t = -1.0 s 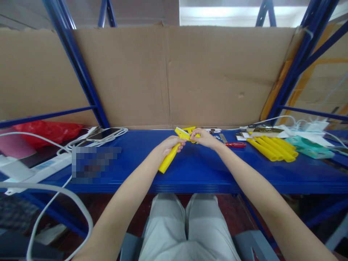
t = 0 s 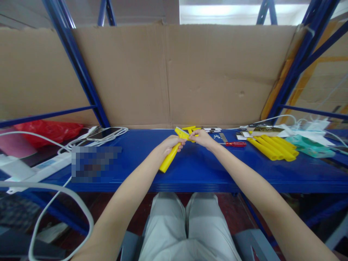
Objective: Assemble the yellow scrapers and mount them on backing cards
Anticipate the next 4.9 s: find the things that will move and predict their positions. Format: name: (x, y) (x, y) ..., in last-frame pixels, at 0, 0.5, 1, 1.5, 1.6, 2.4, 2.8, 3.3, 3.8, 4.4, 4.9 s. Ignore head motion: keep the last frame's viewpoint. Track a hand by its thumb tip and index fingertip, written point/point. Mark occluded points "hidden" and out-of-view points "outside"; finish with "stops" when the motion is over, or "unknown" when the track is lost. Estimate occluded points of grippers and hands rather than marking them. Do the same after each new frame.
yellow T-shaped scraper: (173, 152) (173, 152) (173, 152) (172, 152) (172, 151) (164, 149) stops
red-handled screwdriver: (224, 144) (224, 144) (224, 144) (224, 144) (224, 144) (224, 144) (225, 144) (222, 145) (211, 138) stops
left hand: (186, 141)/(186, 140) (186, 140)/(185, 139) (187, 140)/(185, 138) (186, 140)/(185, 138) (185, 139)/(184, 137) (174, 140)/(172, 139) (175, 140)/(174, 140) (176, 140)/(175, 139) (177, 141)/(177, 141) stops
right hand: (189, 137)/(189, 140) (188, 137)/(190, 138) (188, 137)/(192, 134) (186, 136)/(190, 133) (187, 134)/(190, 130) (229, 142)/(230, 142) (227, 147)/(227, 146) (224, 148)/(225, 145) (215, 142)/(216, 140) stops

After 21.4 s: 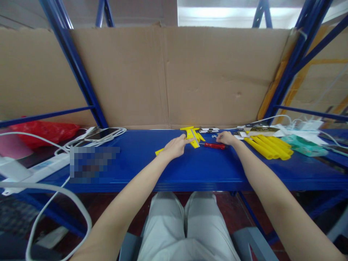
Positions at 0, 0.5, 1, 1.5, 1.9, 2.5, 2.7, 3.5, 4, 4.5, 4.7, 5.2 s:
yellow T-shaped scraper: (181, 144) (182, 144) (181, 145) (182, 145) (182, 145) (181, 144) (182, 143) (174, 145) (176, 146) (178, 146) stops
left hand: (183, 144)/(194, 137) (186, 143)/(195, 139) (186, 143)/(193, 138) (186, 143)/(193, 138) (185, 143)/(193, 138) (184, 142)/(191, 136) (184, 144)/(192, 136) (181, 137)/(180, 124) (184, 139)/(181, 128) (184, 140)/(183, 129) (184, 140)/(183, 129) (187, 142)/(186, 132)

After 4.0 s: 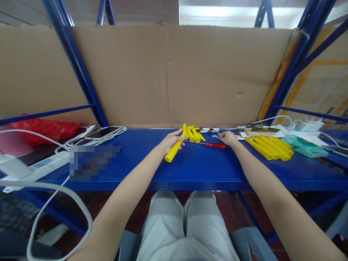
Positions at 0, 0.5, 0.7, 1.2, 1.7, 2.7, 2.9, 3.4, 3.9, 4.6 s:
yellow T-shaped scraper: (177, 145) (178, 145) (178, 145) (180, 146) (181, 147) (179, 146) (179, 146) (173, 141) (170, 142) (170, 143)
left hand: (185, 139)/(182, 128) (185, 140)/(184, 129) (185, 140)/(184, 129) (187, 141)/(187, 131) (190, 142)/(190, 132) (188, 140)/(189, 129) (188, 140)/(189, 128) (180, 136)/(180, 126) (176, 136)/(174, 128) (175, 137)/(172, 129)
right hand: (221, 138)/(219, 139) (221, 138)/(218, 139) (221, 138)/(219, 140) (210, 131)/(208, 132) (196, 132)/(197, 134) (188, 131)/(189, 132) (189, 129)/(190, 131) (194, 129)/(195, 130) (207, 138)/(209, 141) (208, 147)/(209, 146)

